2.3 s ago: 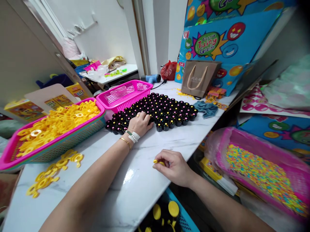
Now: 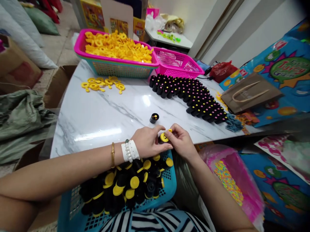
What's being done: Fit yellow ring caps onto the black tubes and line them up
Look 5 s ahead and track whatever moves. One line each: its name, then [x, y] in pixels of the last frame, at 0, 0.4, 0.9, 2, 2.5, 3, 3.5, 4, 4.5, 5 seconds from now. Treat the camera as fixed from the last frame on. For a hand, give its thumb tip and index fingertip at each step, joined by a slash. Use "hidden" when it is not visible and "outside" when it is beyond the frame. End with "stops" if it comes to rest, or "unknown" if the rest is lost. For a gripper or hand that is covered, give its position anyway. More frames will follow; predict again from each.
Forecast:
black tube: [154, 118] [154, 118] [154, 118] [163, 119] [194, 123] [187, 122] [164, 116] [153, 113] stops
black tube: hidden hidden hidden hidden hidden [186, 104] [157, 113] [144, 111] stops
yellow ring cap: hidden hidden hidden hidden hidden hidden hidden [119, 85] [115, 101] [156, 143]
left hand: [169, 143]/[164, 134] [167, 132]/[164, 137] [165, 143]/[166, 139] [163, 124]/[165, 120] [185, 116]/[190, 112] [189, 108]/[186, 106] [156, 118]/[155, 114] [127, 90]/[124, 82] [120, 105]/[118, 102] [156, 141]/[155, 110]
right hand: [165, 130]/[170, 134] [166, 129]/[170, 134] [174, 126]/[170, 134] [173, 133]/[174, 124] [191, 124]/[192, 121] [187, 125]/[188, 121] [163, 118]/[164, 115] [168, 110]/[169, 107] [174, 110]/[171, 111] [161, 139]/[159, 140]

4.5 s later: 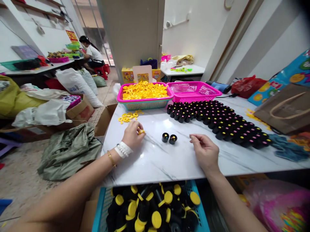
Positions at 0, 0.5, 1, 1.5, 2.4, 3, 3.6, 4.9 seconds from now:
black tube: [165, 137] [165, 137] [163, 145] [163, 162] [162, 164] [162, 166] [161, 169] hidden
yellow ring cap: [141, 131] [178, 172] [179, 164] [169, 160] [164, 162] [165, 163] [164, 165] hidden
yellow ring cap: hidden [139, 128] [139, 128] [139, 128] [139, 128] [139, 128] [139, 128] [186, 154]
left hand: [145, 134]/[144, 132] [178, 170]/[174, 139] [167, 152]/[167, 145] [168, 169]/[164, 163] [164, 158]/[164, 163] [165, 166]/[165, 161] [166, 174]/[163, 168] [177, 146]/[175, 132]
right hand: [193, 138]/[191, 138] [182, 168]/[181, 170] [180, 164]/[180, 161] [171, 161]/[166, 158] [163, 159]/[167, 158] [172, 159]/[171, 157] [160, 176]/[164, 164] [186, 151]/[188, 151]

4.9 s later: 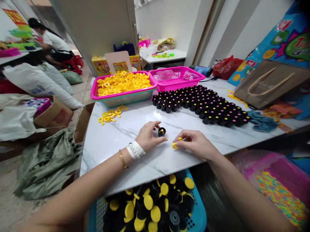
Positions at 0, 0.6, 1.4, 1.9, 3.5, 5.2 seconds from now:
black tube: [161, 132] [159, 136] [160, 137] [163, 138] [162, 136] hidden
yellow ring cap: [175, 145] [164, 134] [163, 133] [165, 134] [165, 132] hidden
left hand: [165, 139]/[162, 125] [167, 141]/[163, 138] [168, 134]/[166, 138] [164, 129]/[163, 136] [165, 139]/[161, 140] unknown
right hand: [175, 144]/[176, 143] [160, 129]/[166, 130] [159, 129]/[166, 131] [160, 128]/[166, 130] [161, 131]/[165, 134] [241, 153]/[233, 151]

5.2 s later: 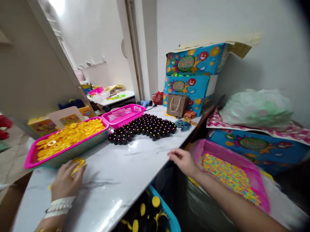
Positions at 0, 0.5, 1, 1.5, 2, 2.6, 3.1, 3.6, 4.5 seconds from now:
bunch of black tubes: hidden hidden hidden [165, 133] [167, 134] [168, 138] [135, 156] [119, 166] [117, 169]
black tube: hidden hidden hidden hidden hidden hidden hidden [104, 178] [96, 188]
black tube: hidden hidden hidden hidden hidden hidden hidden [113, 168] [108, 180]
right hand: [170, 154]/[168, 155] [176, 121]/[177, 122] [170, 126]/[172, 126] [169, 126]/[171, 127] [169, 127]/[170, 126] [167, 132]/[167, 132] [134, 150]/[134, 148] [121, 153]/[121, 153] [126, 200]/[124, 206]

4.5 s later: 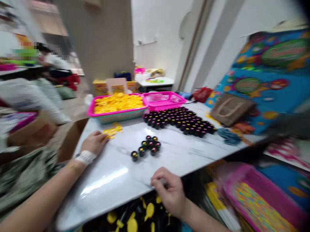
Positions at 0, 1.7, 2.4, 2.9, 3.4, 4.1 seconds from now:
black tube: [135, 155] [141, 177] [141, 180] [141, 182] [142, 178] [143, 180]
yellow ring cap: [106, 136] [143, 174] [143, 176] stops
left hand: [111, 138]/[110, 138] [146, 179]/[145, 171] unknown
right hand: [158, 181]/[155, 185] [143, 173]/[143, 171] [129, 122]/[126, 110] [138, 168]/[142, 170] [147, 169]/[145, 170] [144, 171]/[141, 166]

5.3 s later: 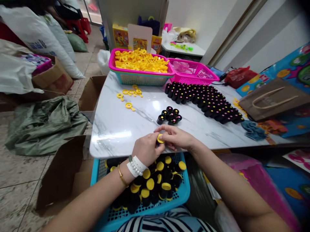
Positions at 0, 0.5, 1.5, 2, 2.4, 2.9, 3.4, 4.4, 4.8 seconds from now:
black tube: [158, 142] [163, 172] [158, 149] [172, 172] hidden hidden hidden hidden hidden
yellow ring cap: [160, 139] [168, 170] [162, 147] [172, 167] hidden hidden hidden hidden hidden
black tube: [161, 119] [161, 119] [161, 119] [161, 119] [154, 121] [116, 137] [128, 136] [126, 136] [127, 139]
yellow ring cap: [129, 106] [129, 106] [129, 106] [129, 106] [129, 106] [130, 124] [131, 150] [132, 133] [132, 134]
left hand: [161, 143]/[161, 140] [164, 178]/[164, 172] [161, 153]/[158, 147] [162, 129]/[155, 119] [157, 125]/[154, 121] [123, 137]/[120, 134] [134, 139]/[133, 133] [130, 131]/[135, 134] [136, 138]/[134, 133]
right hand: [159, 137]/[156, 135] [163, 177]/[159, 163] [159, 157]/[160, 145] [174, 177]/[169, 167] [161, 180]/[157, 168] [128, 126]/[127, 114] [138, 150]/[129, 149] [128, 130]/[135, 131] [135, 126]/[133, 128]

